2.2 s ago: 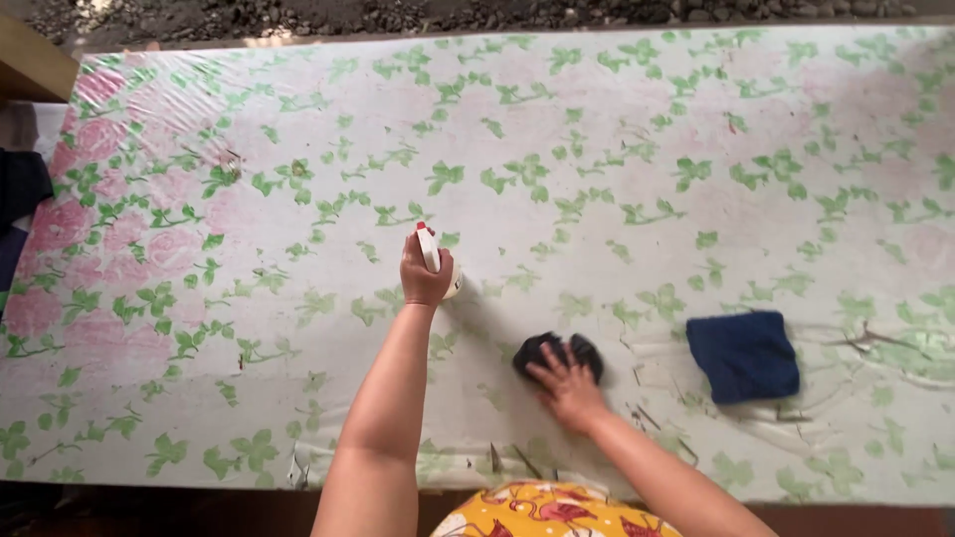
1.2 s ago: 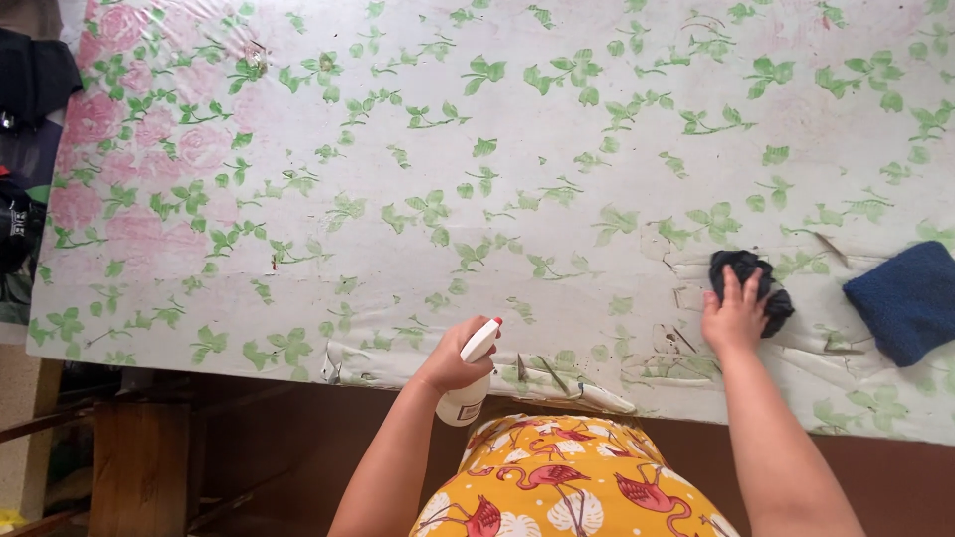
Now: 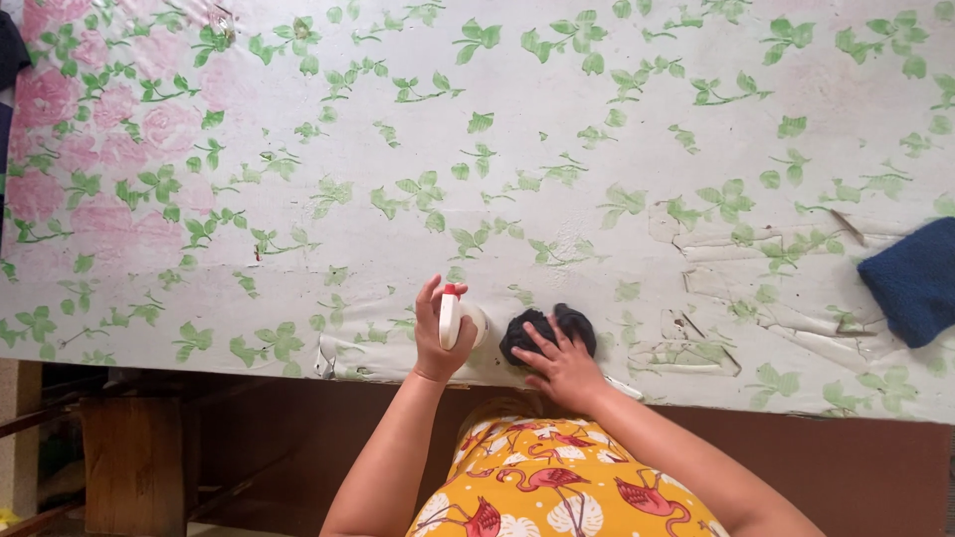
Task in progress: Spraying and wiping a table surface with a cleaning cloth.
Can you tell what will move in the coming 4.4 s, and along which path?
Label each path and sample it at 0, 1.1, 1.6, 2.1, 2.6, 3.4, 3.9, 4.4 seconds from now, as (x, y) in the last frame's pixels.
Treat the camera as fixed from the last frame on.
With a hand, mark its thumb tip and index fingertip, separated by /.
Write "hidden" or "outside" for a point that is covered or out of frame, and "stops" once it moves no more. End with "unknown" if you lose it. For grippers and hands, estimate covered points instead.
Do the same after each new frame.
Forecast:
white spray bottle with red nozzle: (458, 321) (463, 321) (457, 323) (452, 329) (447, 322) (563, 306) (634, 281) (623, 247)
crumpled black cloth: (548, 337) (569, 315) (669, 234) (663, 206) (622, 273) (757, 295) (771, 193) (770, 203)
left hand: (464, 318)/(437, 276) (472, 320)/(464, 296) (463, 322)/(453, 299) (455, 324)/(441, 297) (447, 313)/(417, 293) (570, 296)/(572, 270) (641, 259)/(642, 238) (627, 239)/(619, 210)
right hand: (528, 378)/(520, 344) (556, 354)/(540, 331) (623, 240)/(636, 214) (625, 224)/(625, 198) (588, 305)/(584, 275) (727, 327)/(715, 304) (730, 200)/(738, 171) (726, 215)/(736, 183)

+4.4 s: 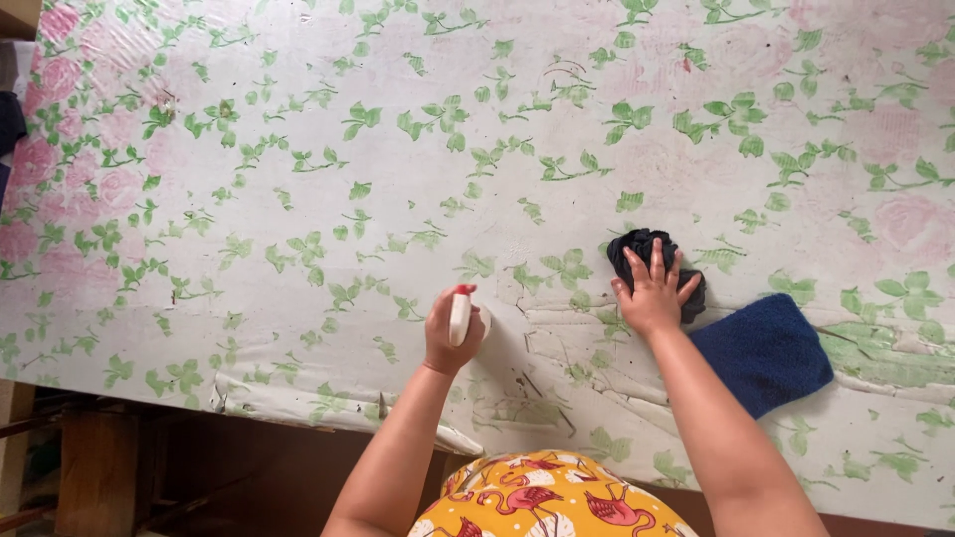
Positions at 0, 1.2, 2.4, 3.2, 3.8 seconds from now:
white spray bottle with red nozzle: (467, 321) (460, 240) (494, 219) (475, 242) (439, 412)
crumpled black cloth: (654, 272) (555, 260) hidden (600, 283) (600, 331)
left hand: (474, 312)/(464, 287) (476, 240)/(439, 217) (511, 226)/(475, 191) (512, 259)/(458, 239) (469, 434)/(423, 396)
right hand: (611, 282)/(624, 249) (525, 302)/(521, 280) unknown

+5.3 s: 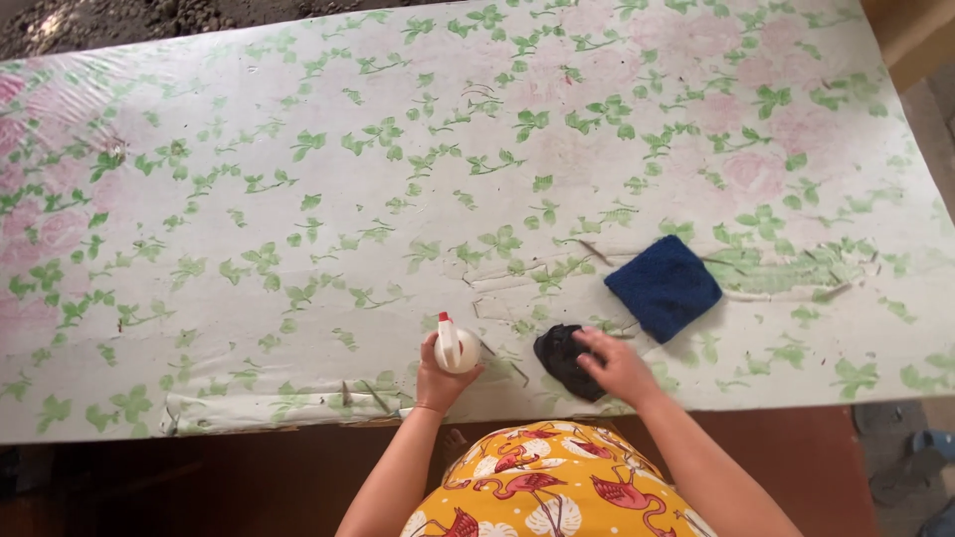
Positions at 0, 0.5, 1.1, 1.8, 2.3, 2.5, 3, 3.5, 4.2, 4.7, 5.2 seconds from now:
white spray bottle with red nozzle: (454, 348) (463, 343) (455, 391) (532, 323) (529, 290) (524, 294) (521, 281) (522, 287) (488, 437) (487, 462) (526, 440)
crumpled black cloth: (571, 359) (586, 353) (575, 336) (687, 290) (684, 245) (620, 239) (601, 116) (560, 178) (634, 254) (537, 388) (754, 331)
folded blue cloth: (662, 288) (629, 275) (400, 262) stops
left hand: (483, 366)/(440, 331) (479, 341)/(458, 311) (467, 386)/(467, 354) (542, 317)/(543, 297) (533, 287)/(528, 260) (529, 290)/(523, 263) (526, 290)/(521, 267) (527, 292)/(521, 265) (494, 436)/(487, 401) (495, 457)/(481, 422) (534, 436)/(527, 398)
right hand: (582, 363)/(578, 333) (634, 285)/(650, 265) (573, 372)/(565, 333) (664, 313)/(677, 289) (672, 257)/(682, 240) (605, 274)/(598, 252) (570, 142)/(568, 122) (530, 217)/(520, 200) (603, 272)/(598, 255) (533, 409)/(507, 395) (712, 335)/(716, 311)

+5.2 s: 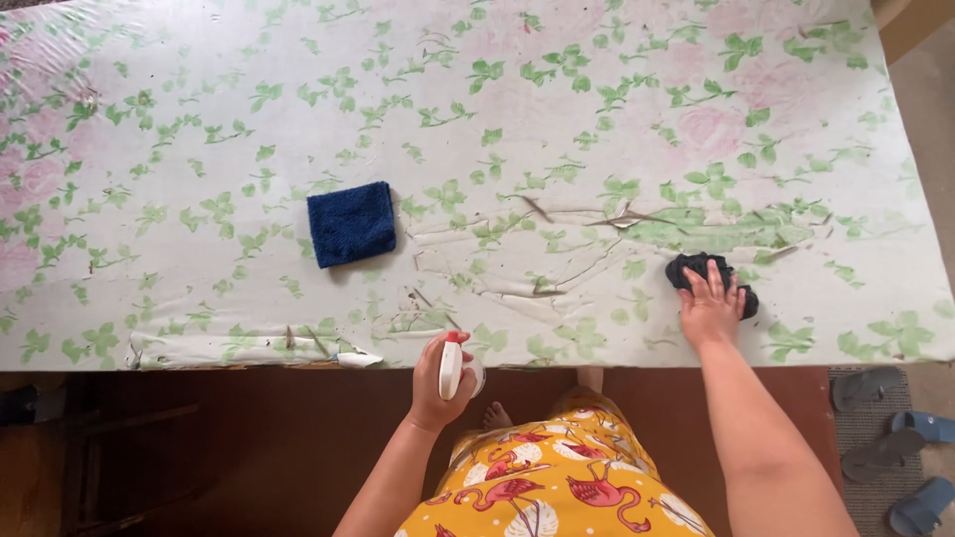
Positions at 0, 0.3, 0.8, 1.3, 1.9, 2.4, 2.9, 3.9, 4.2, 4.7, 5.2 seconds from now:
white spray bottle with red nozzle: (457, 371) (529, 335) (578, 308) (567, 284) (562, 275) (559, 279) (533, 240) (509, 160) (504, 175) (518, 195) (541, 351)
crumpled black cloth: (710, 283) (640, 303) (706, 187) (689, 198) (603, 149) (581, 154) (590, 206) outside (698, 16) (664, 173) (757, 197)
left hand: (467, 369)/(460, 333) (540, 336)/(536, 299) (588, 312)/(583, 285) (577, 283)/(568, 254) (568, 280)/(556, 253) (566, 280)/(552, 255) (539, 238)/(521, 214) (512, 166)/(498, 142) (509, 175)/(489, 153) (526, 190)/(506, 166) (545, 344)/(532, 308)
right hand: (676, 290)/(682, 265) (610, 330)/(608, 300) (674, 197)/(675, 173) (651, 215)/(650, 192) (579, 168)/(570, 153) (557, 172)/(548, 156) (570, 232)/(556, 215) outside (660, 12)/outside (636, 194)/(632, 171) (716, 196)/(715, 176)

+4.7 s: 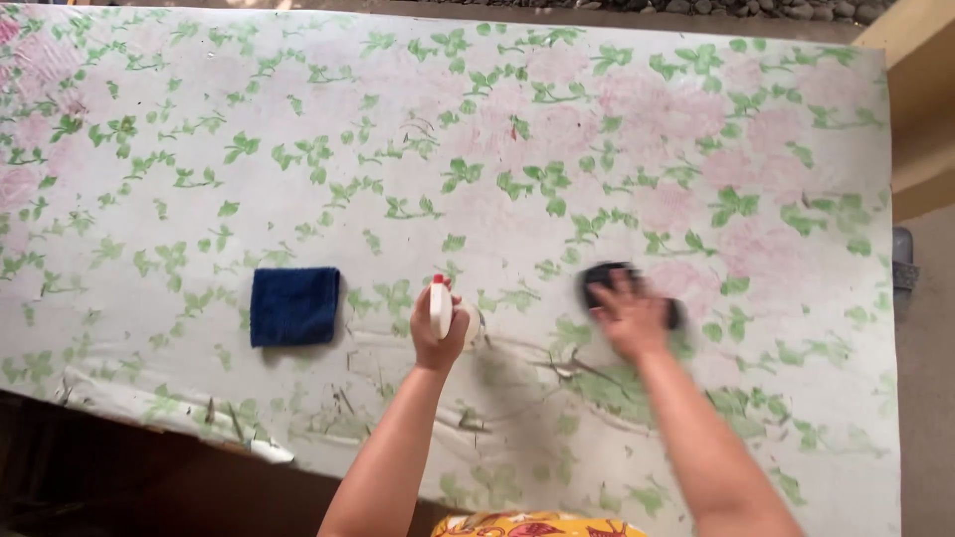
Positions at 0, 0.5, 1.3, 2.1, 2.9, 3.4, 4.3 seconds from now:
white spray bottle with red nozzle: (451, 316) (422, 536) outside outside outside outside (619, 500)
crumpled black cloth: (627, 295) (724, 343) (708, 441) (623, 430) (678, 403) (547, 425) (769, 442)
left hand: (460, 311)/(442, 281) (429, 524)/(420, 482) outside/(434, 513) outside outside outside/(442, 532) (628, 511)/(633, 468)
right hand: (594, 313)/(594, 286) (680, 333)/(683, 309) (661, 439)/(666, 413) (571, 439)/(589, 405) (632, 388)/(648, 364) (513, 450)/(515, 418) (730, 461)/(728, 431)

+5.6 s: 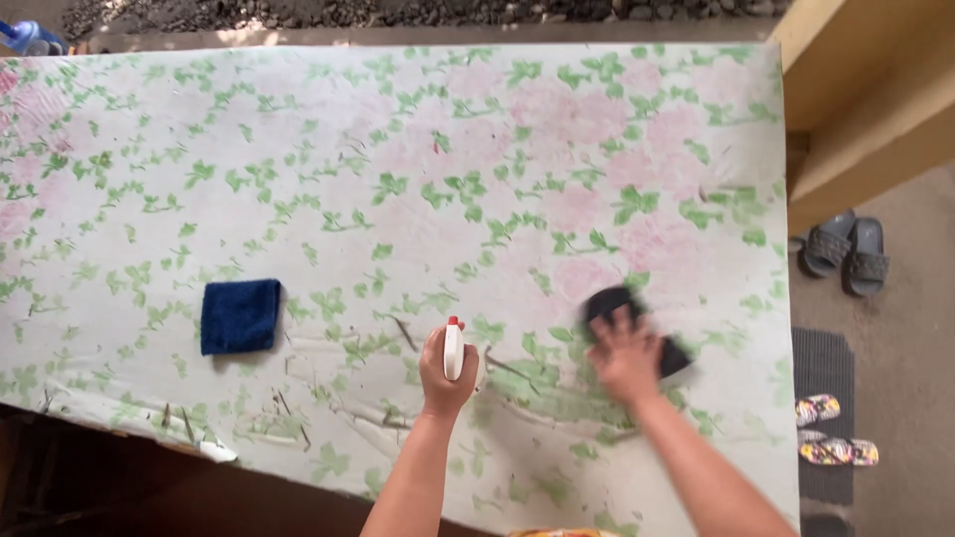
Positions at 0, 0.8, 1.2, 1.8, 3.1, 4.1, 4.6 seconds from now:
white spray bottle with red nozzle: (460, 355) (446, 309) (452, 310) (437, 341) (488, 450) (482, 529) outside
crumpled black cloth: (631, 330) (548, 169) (496, 229) (675, 64) (724, 360) (672, 389) (480, 417)
left hand: (468, 347)/(460, 325) (452, 306)/(439, 285) (458, 312)/(440, 287) (441, 345)/(420, 332) (495, 439)/(502, 412) (490, 526)/(493, 489) outside
right hand: (588, 350)/(596, 317) (514, 184)/(515, 167) (471, 253)/(463, 239) (640, 64)/(649, 53) (684, 360)/(694, 335) (631, 403)/(631, 374) (448, 442)/(439, 414)

